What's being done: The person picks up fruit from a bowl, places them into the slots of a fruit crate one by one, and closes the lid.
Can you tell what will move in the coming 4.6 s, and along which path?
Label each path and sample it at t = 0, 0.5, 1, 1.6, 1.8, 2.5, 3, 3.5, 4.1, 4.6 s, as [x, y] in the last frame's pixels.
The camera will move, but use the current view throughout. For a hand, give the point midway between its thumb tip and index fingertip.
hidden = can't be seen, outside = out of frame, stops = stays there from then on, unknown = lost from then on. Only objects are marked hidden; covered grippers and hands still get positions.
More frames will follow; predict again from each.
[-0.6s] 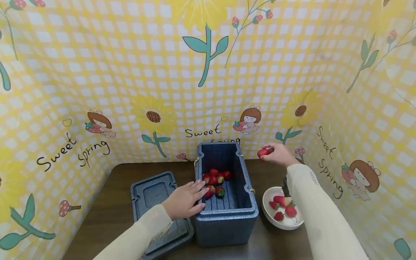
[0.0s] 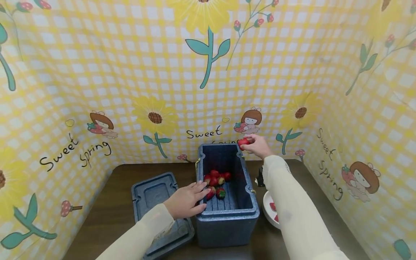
round red strawberry: [244, 142] [232, 144] [219, 146] [216, 157] [215, 160] [215, 163] [215, 164] [216, 174] stops
right hand: [234, 142] [222, 144] [210, 146] [208, 156] [206, 159] [207, 162] [207, 162] [219, 144] [265, 169] [276, 194]

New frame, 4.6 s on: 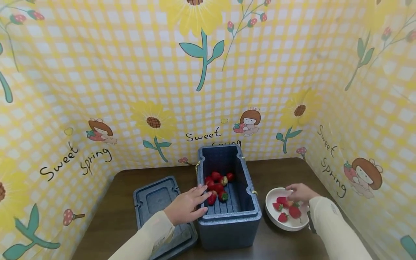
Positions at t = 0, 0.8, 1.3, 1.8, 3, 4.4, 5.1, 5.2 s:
small strawberry with green leaves: [278, 207] [278, 207] [276, 206] [275, 208] [266, 175] [252, 160] [237, 154] [235, 153]
right hand: [279, 194] [273, 207] [269, 208] [266, 209] [258, 177] [245, 162] [230, 157] [228, 156]

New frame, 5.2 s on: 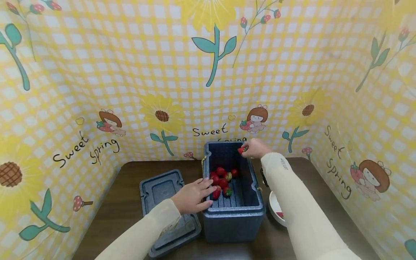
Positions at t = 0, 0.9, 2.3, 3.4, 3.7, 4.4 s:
small strawberry with green leaves: [242, 149] [222, 150] [221, 171] [234, 191] stops
right hand: [235, 152] [215, 153] [214, 172] [267, 151] [280, 161] [278, 186]

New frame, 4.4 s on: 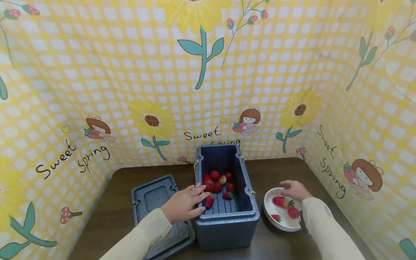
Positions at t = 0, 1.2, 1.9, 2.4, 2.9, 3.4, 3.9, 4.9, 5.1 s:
large elongated strawberry: [281, 201] [279, 207] [274, 199] [275, 184] [267, 166] [248, 156] [231, 150] [214, 144] [217, 147]
right hand: [272, 188] [270, 206] [265, 201] [266, 185] [259, 168] [241, 157] [224, 153] [205, 144] [207, 147]

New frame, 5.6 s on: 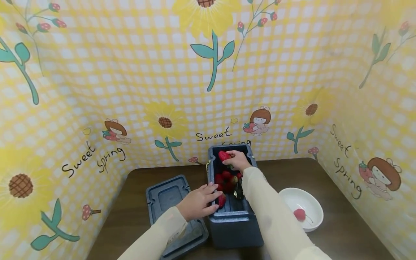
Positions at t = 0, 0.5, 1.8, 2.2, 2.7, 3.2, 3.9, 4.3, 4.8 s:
large elongated strawberry: [225, 157] [226, 167] [236, 197] stops
small pointed strawberry: [289, 217] [289, 217] [289, 217] [289, 217] [289, 217] [289, 216] [287, 212] [282, 203] [276, 178]
right hand: [217, 156] [220, 167] [262, 165] [289, 182] [283, 209] [279, 216] [278, 214] [273, 205] [268, 179]

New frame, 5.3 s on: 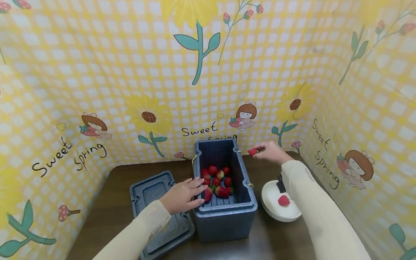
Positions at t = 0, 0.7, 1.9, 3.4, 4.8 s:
small pointed strawberry: [253, 152] [225, 141] [214, 142] [212, 158] [220, 186]
right hand: [245, 153] [218, 141] [207, 144] [205, 159] [277, 164]

